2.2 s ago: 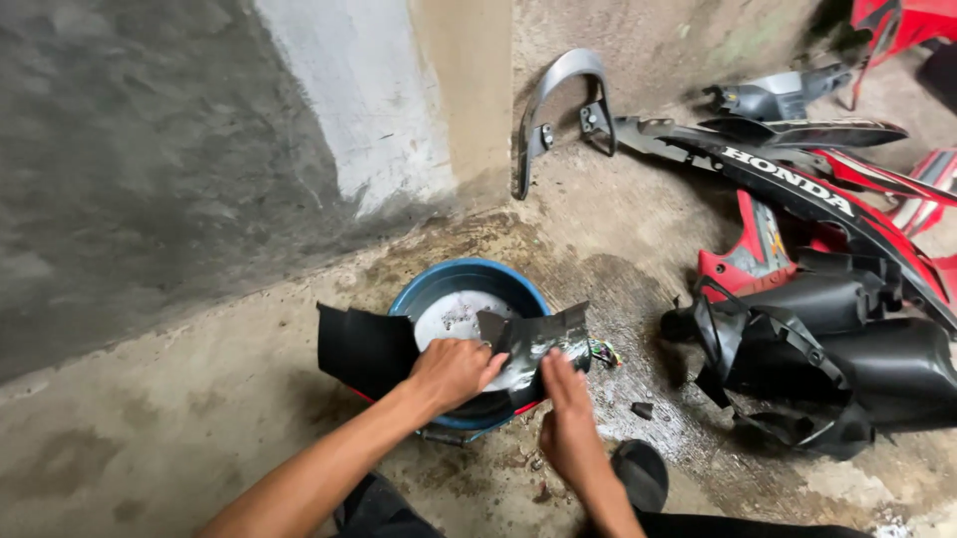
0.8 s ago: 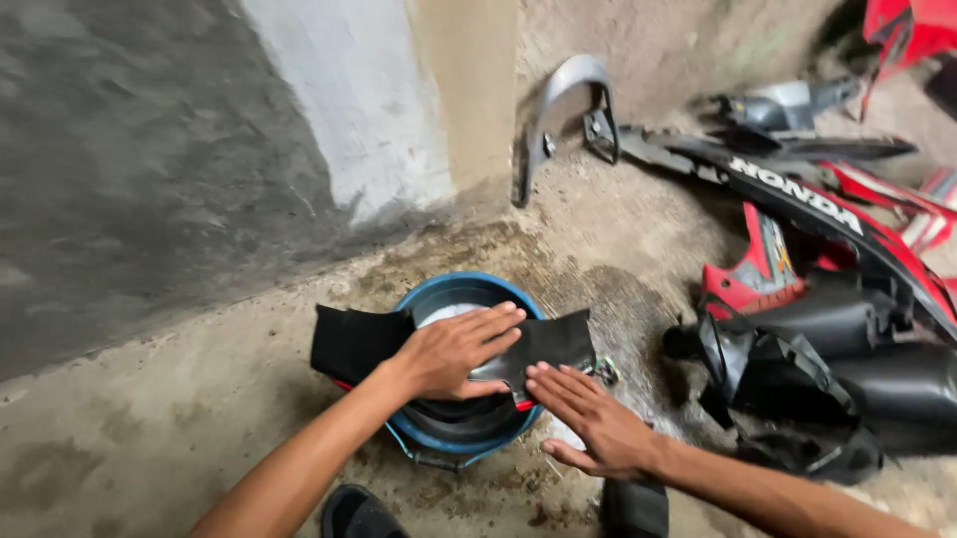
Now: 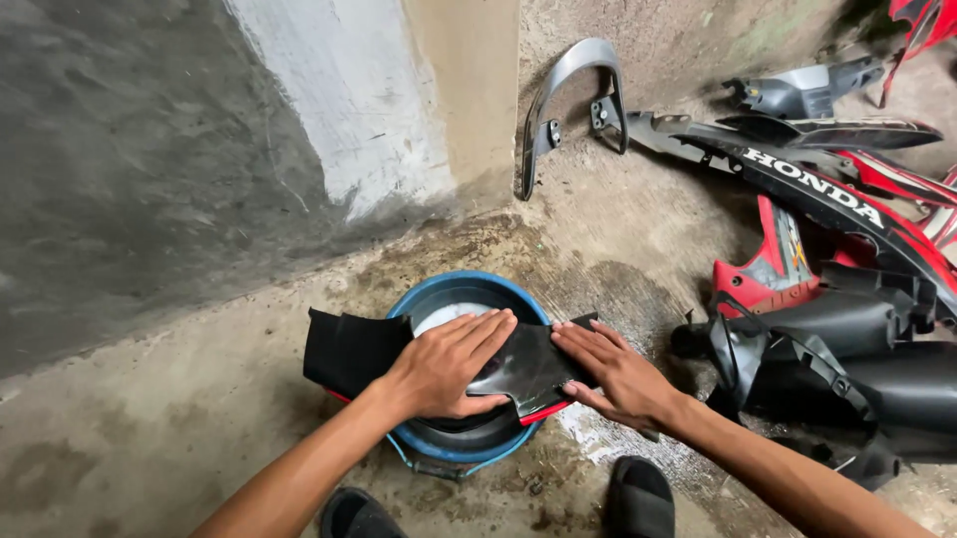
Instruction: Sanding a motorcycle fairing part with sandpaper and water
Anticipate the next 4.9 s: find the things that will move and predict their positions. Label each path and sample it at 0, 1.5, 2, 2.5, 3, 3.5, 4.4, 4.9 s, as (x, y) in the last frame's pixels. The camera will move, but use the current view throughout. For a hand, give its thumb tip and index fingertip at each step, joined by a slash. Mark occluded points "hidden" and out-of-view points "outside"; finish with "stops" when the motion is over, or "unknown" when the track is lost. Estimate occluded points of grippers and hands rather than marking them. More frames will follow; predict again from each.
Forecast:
small dark piece of sandpaper: (582, 324) hidden hidden hidden (582, 359) (589, 353) hidden hidden
left hand: (506, 400)/(512, 320) (510, 391)/(515, 313) (510, 377)/(515, 299) (512, 378)/(517, 300) (506, 376)/(514, 300) (508, 379)/(516, 302) stops
right hand: (565, 387)/(551, 336) (597, 403)/(585, 364) (605, 382)/(606, 343) (596, 394)/(581, 365) (598, 368)/(582, 357) (588, 352)/(581, 338) (611, 373)/(593, 355) (597, 370)/(585, 348)

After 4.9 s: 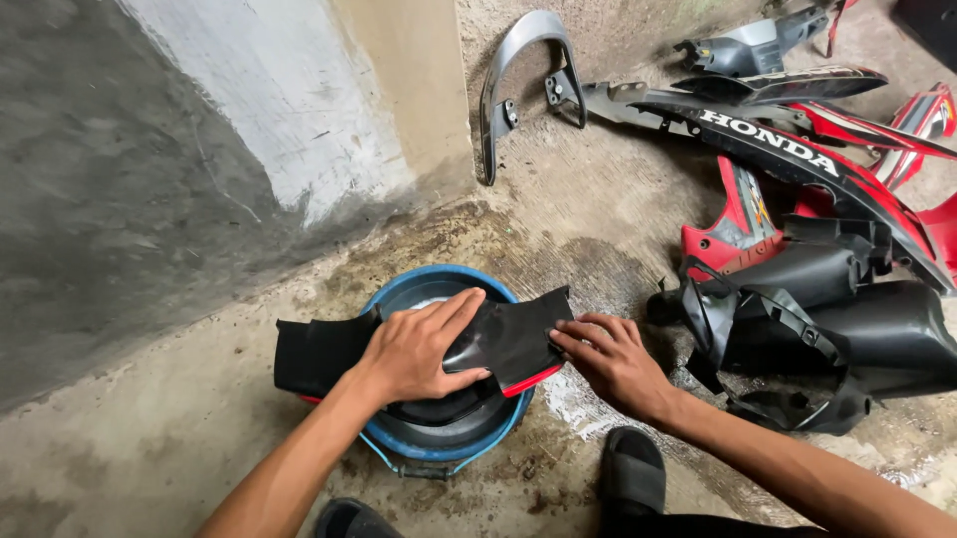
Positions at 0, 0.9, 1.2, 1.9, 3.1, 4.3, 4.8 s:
left hand: (482, 375)/(483, 296) (488, 376)/(482, 295) (487, 379)/(481, 297) (455, 390)/(483, 318) (442, 386)/(480, 320) (430, 381)/(477, 312) (440, 382)/(480, 316)
right hand: (567, 355)/(552, 335) (577, 365)/(554, 337) (537, 392)/(524, 369) (562, 355)/(540, 337) (538, 407)/(515, 392) (570, 382)/(553, 368) (572, 357)/(563, 353)

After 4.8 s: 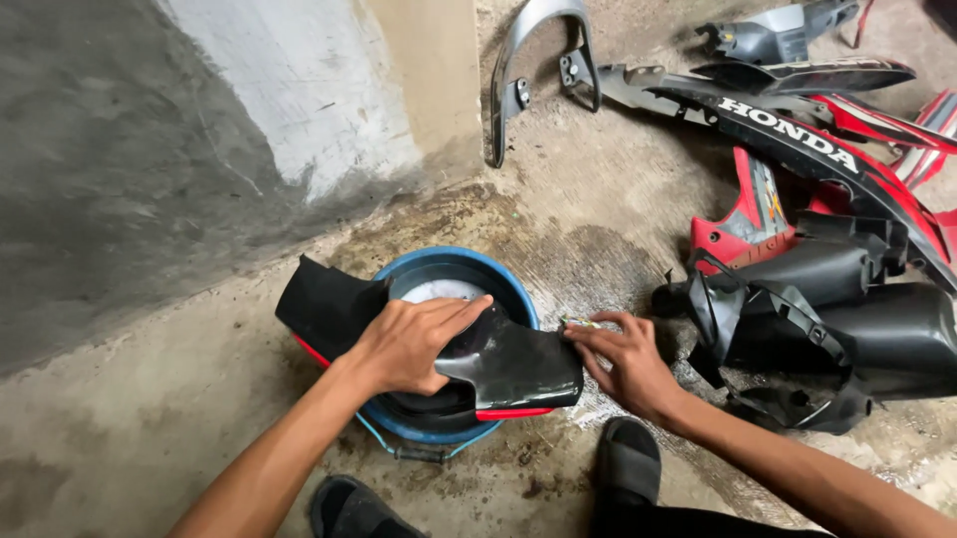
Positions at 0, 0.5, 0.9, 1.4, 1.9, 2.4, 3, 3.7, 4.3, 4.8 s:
left hand: (443, 368)/(486, 302) (487, 393)/(501, 316) (487, 392)/(500, 316) (487, 393)/(499, 320) (489, 392)/(500, 321) (480, 391)/(499, 323) (483, 389)/(498, 323) (481, 384)/(498, 324) (473, 354)/(502, 321) (472, 347)/(499, 321)
right hand: (578, 348)/(569, 343) (571, 365)/(558, 348) (564, 387)/(542, 367) (544, 411)/(544, 354) (560, 408)/(555, 346) (575, 378)/(560, 340) (557, 384)/(539, 353) (519, 447)/(492, 412) (552, 392)/(535, 353) (545, 384)/(530, 347)

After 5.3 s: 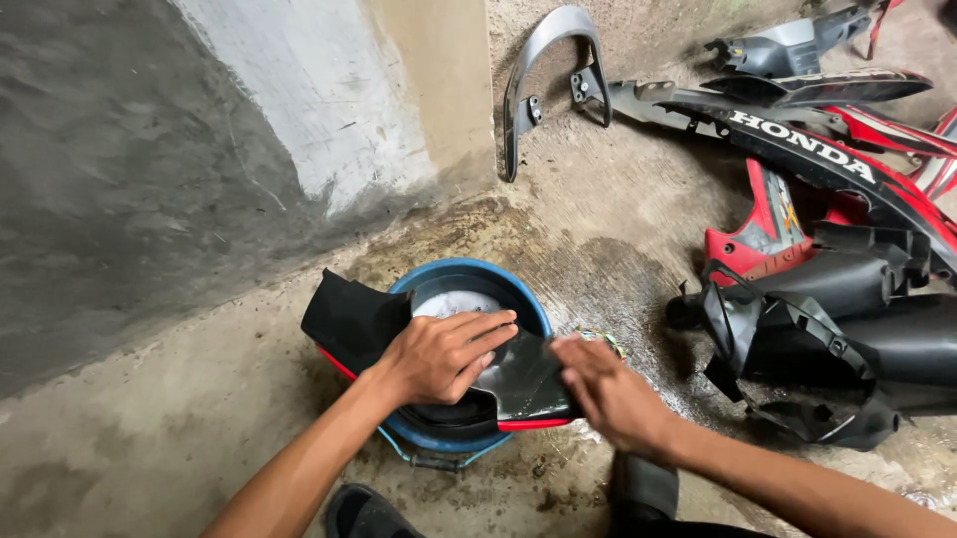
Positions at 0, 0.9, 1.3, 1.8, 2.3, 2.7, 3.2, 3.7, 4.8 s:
small dark piece of sandpaper: hidden hidden (506, 417) (508, 415) (499, 415) hidden hidden hidden (565, 382)
right hand: (567, 375)/(552, 346) (551, 433)/(515, 389) (531, 457)/(503, 418) (532, 454)/(507, 415) (523, 453)/(497, 413) (534, 442)/(514, 402) (528, 439)/(510, 408) (599, 387)/(575, 356) (592, 411)/(561, 385)

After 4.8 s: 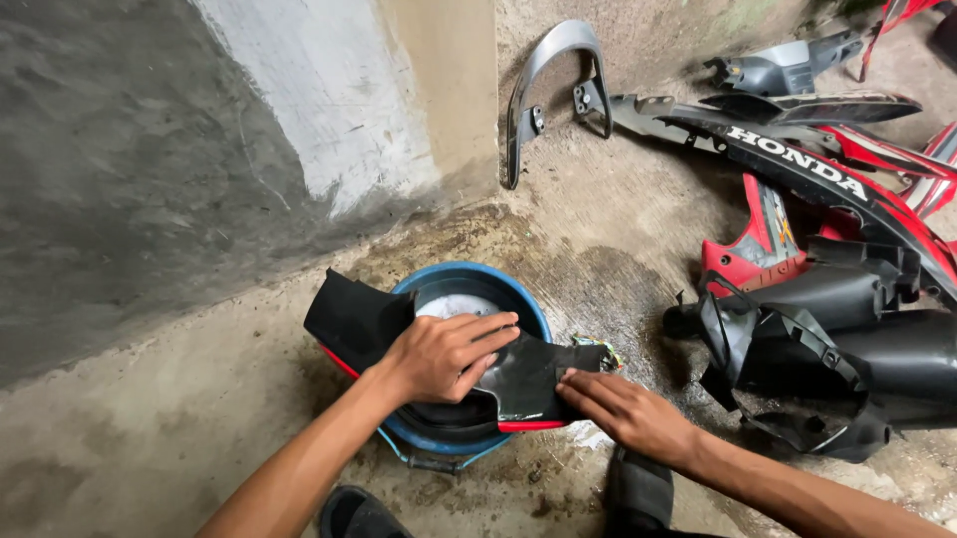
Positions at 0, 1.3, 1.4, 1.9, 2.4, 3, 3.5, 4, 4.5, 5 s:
right hand: (592, 414)/(562, 388) (595, 444)/(565, 422) (615, 394)/(589, 375) (643, 376)/(597, 362) (622, 375)/(599, 369) (613, 392)/(582, 387) (620, 426)/(585, 411) (617, 448)/(580, 434) (606, 445)/(579, 429) (609, 418)/(580, 410)

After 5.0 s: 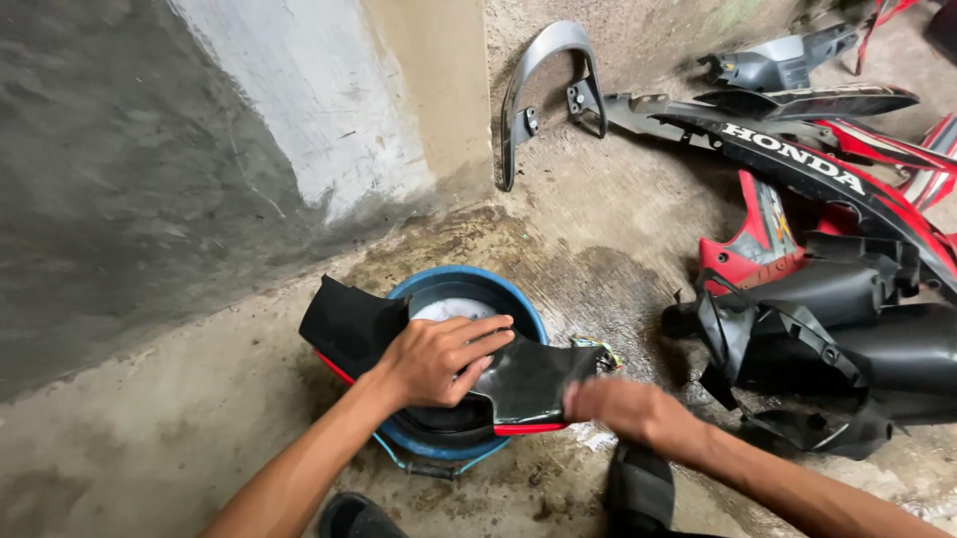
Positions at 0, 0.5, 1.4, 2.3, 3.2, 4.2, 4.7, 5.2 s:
right hand: (602, 419)/(573, 412) (599, 393)/(570, 378) (592, 406)/(553, 382) (533, 430)/(561, 357) (549, 404)/(579, 353) (554, 382)/(577, 342) (546, 406)/(573, 355) (551, 416)/(572, 356)

